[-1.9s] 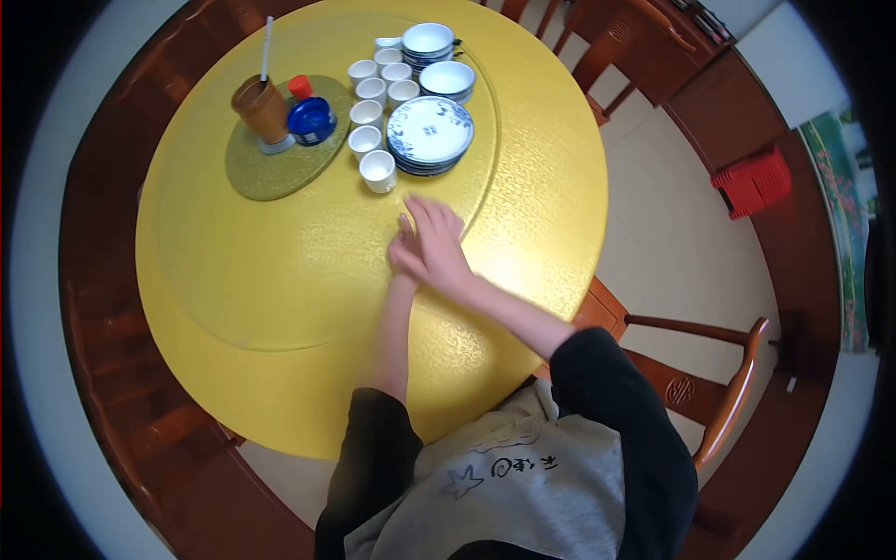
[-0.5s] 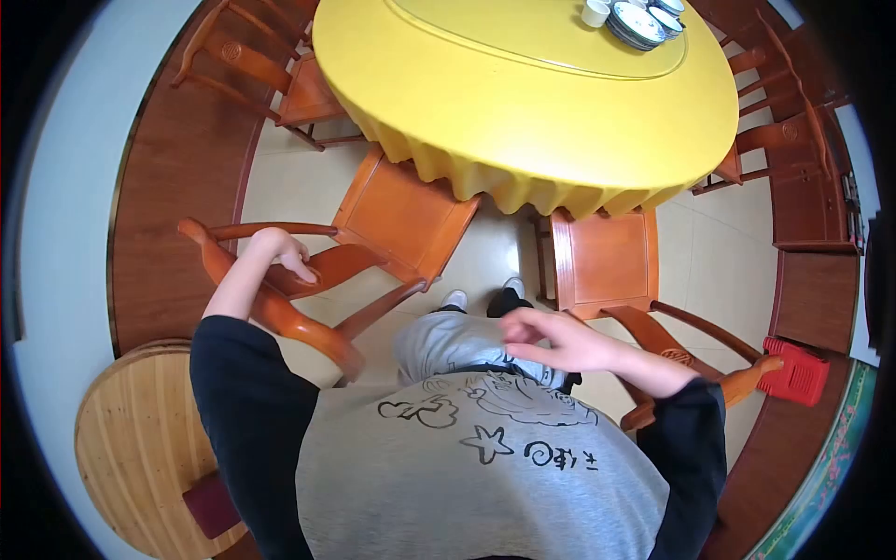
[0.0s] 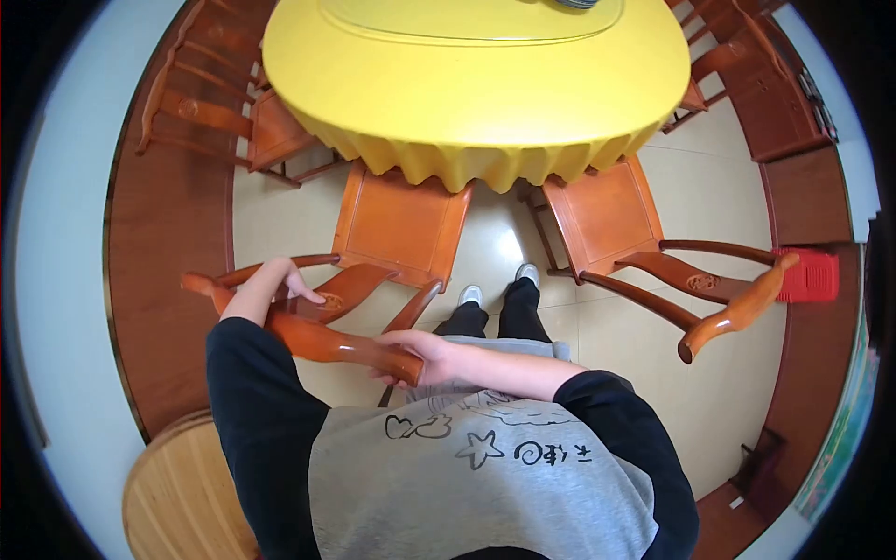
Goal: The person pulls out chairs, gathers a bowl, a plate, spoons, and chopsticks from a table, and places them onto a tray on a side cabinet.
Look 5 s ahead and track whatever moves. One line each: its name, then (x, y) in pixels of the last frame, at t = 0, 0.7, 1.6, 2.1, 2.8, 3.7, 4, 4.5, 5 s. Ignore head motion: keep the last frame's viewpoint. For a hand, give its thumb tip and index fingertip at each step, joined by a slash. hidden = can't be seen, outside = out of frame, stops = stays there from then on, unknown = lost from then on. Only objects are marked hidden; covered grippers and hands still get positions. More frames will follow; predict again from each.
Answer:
wooden chair: (371, 273) (423, 259) (407, 258) (463, 255) (499, 248) (479, 234) (536, 221) (522, 227) (514, 232)
left hand: (322, 303)/(290, 309) (363, 308)/(340, 329) (358, 299)/(351, 323) (410, 287)/(407, 309) (454, 285)/(456, 303) (450, 254)/(438, 257) (599, 276)/(604, 235) (594, 274)/(599, 234) (514, 223)/(499, 218)
right hand: (378, 342)/(368, 356) (463, 320)/(456, 332) (463, 306)/(452, 323) (561, 299)/(543, 318) (612, 269)/(603, 291) (622, 217)/(620, 226) (694, 338)/(698, 300) (684, 329)/(689, 307) (662, 288)/(670, 272)

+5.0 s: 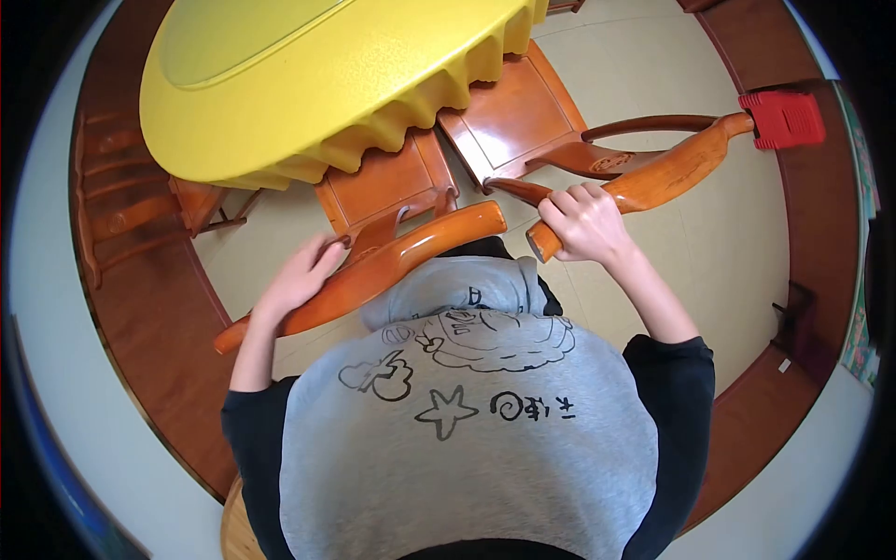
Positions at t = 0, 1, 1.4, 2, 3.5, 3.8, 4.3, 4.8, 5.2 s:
wooden chair: (381, 227) (363, 235) (366, 234) (364, 245) (404, 190) stops
left hand: (339, 248)/(339, 239) (286, 301)/(291, 330) (284, 301)/(282, 332) (297, 311)/(292, 312) (733, 145)/(710, 122) (727, 153)/(709, 148) (679, 99)/(672, 105) outside outside
right hand: (559, 233)/(558, 214) (522, 233)/(518, 217) (512, 238)/(509, 222) (511, 226)/(497, 204) (718, 133)/(716, 127) (730, 167)/(723, 169) (707, 33)/(707, 36) outside outside

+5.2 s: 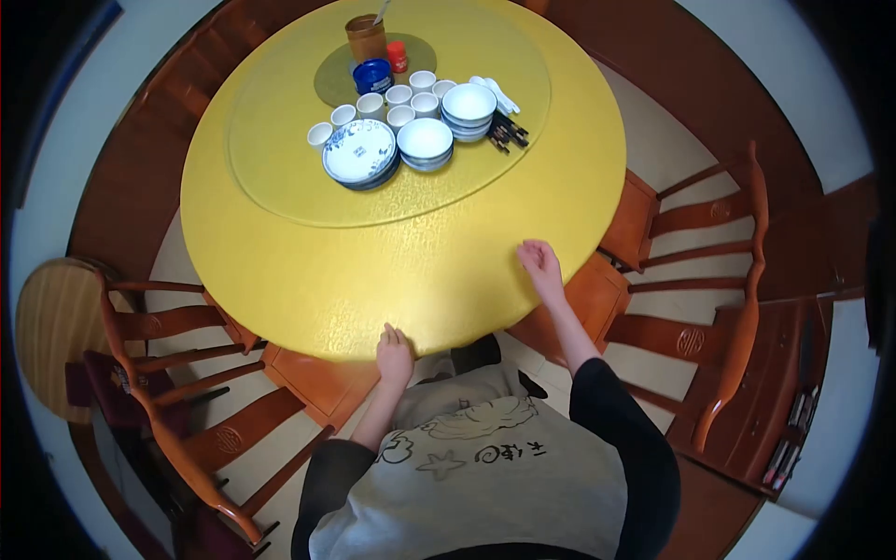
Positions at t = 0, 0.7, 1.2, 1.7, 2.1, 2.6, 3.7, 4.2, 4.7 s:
stack of white spoons: (493, 92) (493, 92) (486, 95) (491, 95) (494, 94) (509, 97) (516, 198) (472, 280) (441, 285)
left hand: (405, 345)/(394, 330) (413, 337)/(408, 341) (422, 344)/(410, 344) (417, 335)/(414, 342) (421, 338)/(418, 343) (420, 340)/(418, 342) (319, 347)/(322, 326) (487, 309)/(488, 270) (454, 284)/(471, 287)
right hand: (519, 253)/(524, 245) (493, 138)/(515, 117) (499, 110)/(507, 102) (503, 108)/(511, 103) (509, 97)/(511, 97) (519, 113)/(524, 105) (507, 224)/(500, 221) (484, 315)/(478, 310) (461, 325)/(461, 301)

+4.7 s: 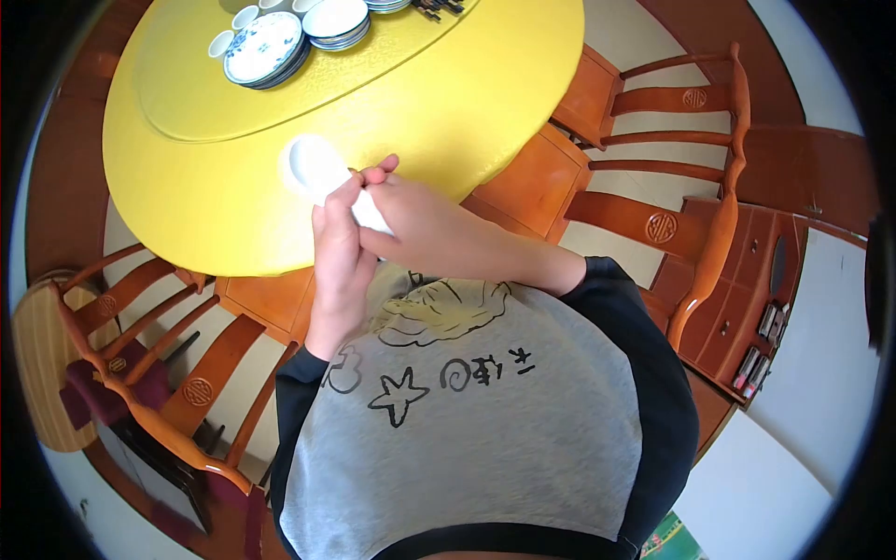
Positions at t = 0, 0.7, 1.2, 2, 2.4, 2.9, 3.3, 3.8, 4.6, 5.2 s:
stack of white spoons: (333, 179) (336, 143) (342, 125) (343, 85) (338, 94) (355, 99) (365, 105) (372, 99) (359, 168) (348, 180)
single white spoon: outside outside outside (355, 95) (349, 113) (366, 118) (375, 122) (378, 117) (372, 175) (361, 180)
bundle of black chopsticks: (438, 7) (438, 7) (438, 7) (438, 7) outside outside (467, 9) (470, 9) (499, 57) (444, 131)
left hand: (348, 177)/(373, 178) (346, 145)/(345, 156) (357, 131)/(354, 139) (367, 86)/(364, 87) (357, 95)/(352, 100) (376, 106)/(375, 113) (384, 111)/(383, 115) (387, 104)/(386, 109) (373, 173)/(373, 178) (366, 183)/(368, 176)
right hand: (363, 231)/(365, 198) outside outside (384, 96)/(392, 91) outside (451, 7)/outside (483, 32)/(495, 7) (483, 31)/(497, 9) (470, 85)/(476, 77) (411, 135)/(420, 121)

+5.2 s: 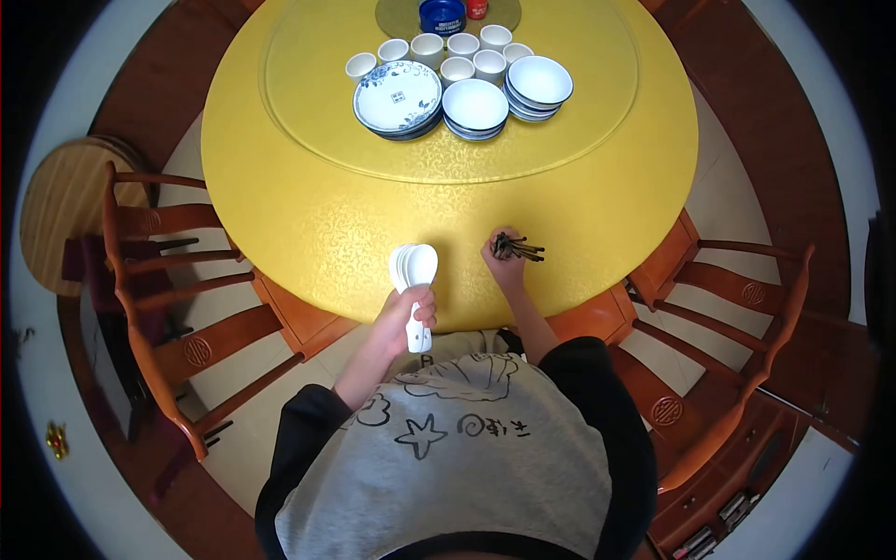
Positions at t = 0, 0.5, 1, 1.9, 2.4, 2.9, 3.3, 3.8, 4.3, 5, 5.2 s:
stack of white spoons: (412, 284) (412, 293) (394, 263) (316, 145) (335, 102) (337, 106) (338, 106) (338, 103) (339, 108) (327, 127) (326, 129)
bundle of black chopsticks: (512, 248) (513, 235) (532, 245) (444, 123) (446, 119) (396, 213) (417, 222) (439, 121) (452, 113) (448, 131) (448, 128)
stack of blue floral plates: (398, 99) (398, 99) (398, 99) (398, 99) (398, 99) (398, 99) (398, 99) (398, 99) (398, 101) (385, 132) (384, 130)
left hand: (426, 290)/(430, 282) (420, 298)/(430, 290) (399, 266)/(410, 256) (323, 133)/(334, 129) (342, 93)/(345, 100) (341, 98)/(354, 99) (344, 96)/(347, 102) (345, 95)/(358, 96) (347, 100)/(360, 101) (334, 124)/(346, 125) (336, 125)/(350, 126)
right hand: (482, 245)/(494, 237) (486, 243)/(496, 238) (496, 237)/(503, 241) (417, 132)/(429, 139) (416, 121)/(420, 129) (372, 186)/(380, 175) (394, 205)/(404, 209) (410, 126)/(416, 135) (419, 115)/(424, 125) (419, 131)/(422, 139) (417, 128)/(421, 138)

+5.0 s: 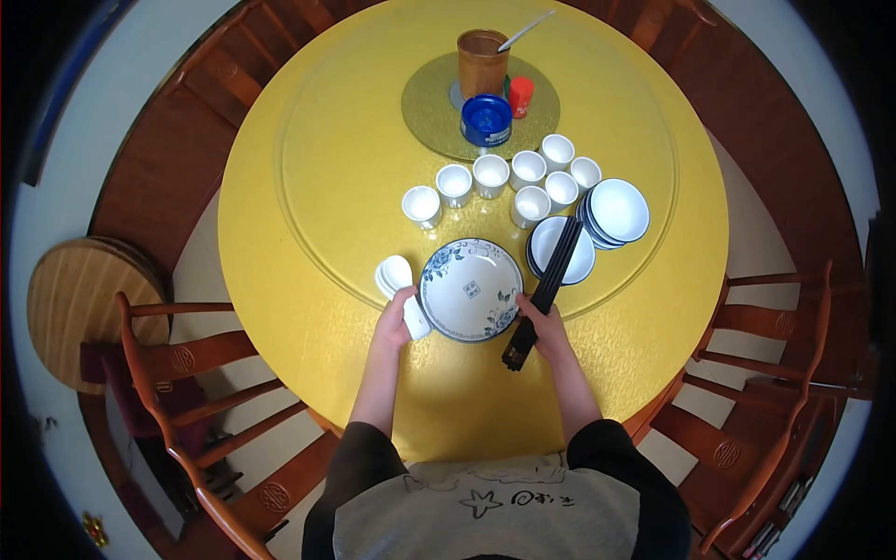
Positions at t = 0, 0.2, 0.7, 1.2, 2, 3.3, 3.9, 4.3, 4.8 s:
stack of white spoons: (403, 291) (403, 295) (405, 344) (416, 379) (436, 392) (538, 354) (492, 294) (546, 234) (576, 221)
bundle of black chopsticks: (546, 291) (547, 290) (560, 354) (582, 400) (586, 408) (620, 450) (609, 377) (633, 348) (621, 343)
stack of blue floral plates: (470, 290) (469, 289) (479, 337) (489, 381) (500, 395) (572, 397) (542, 328) (580, 285) (593, 276)
left hand: (413, 288)/(424, 286) (415, 289)/(430, 289) (416, 337)/(435, 334) (424, 372)/(452, 368) (463, 407)/(475, 397) (550, 365)/(564, 358) (503, 298)/(519, 304) (558, 236)/(569, 246) (587, 226)/(592, 239)
right hand: (519, 298)/(519, 301) (517, 295)/(520, 302) (529, 357)/(533, 362) (543, 409)/(546, 412) (547, 418)/(550, 425) (591, 435)/(591, 439) (581, 367)/(580, 376) (607, 329)/(603, 338) (611, 318)/(605, 325)

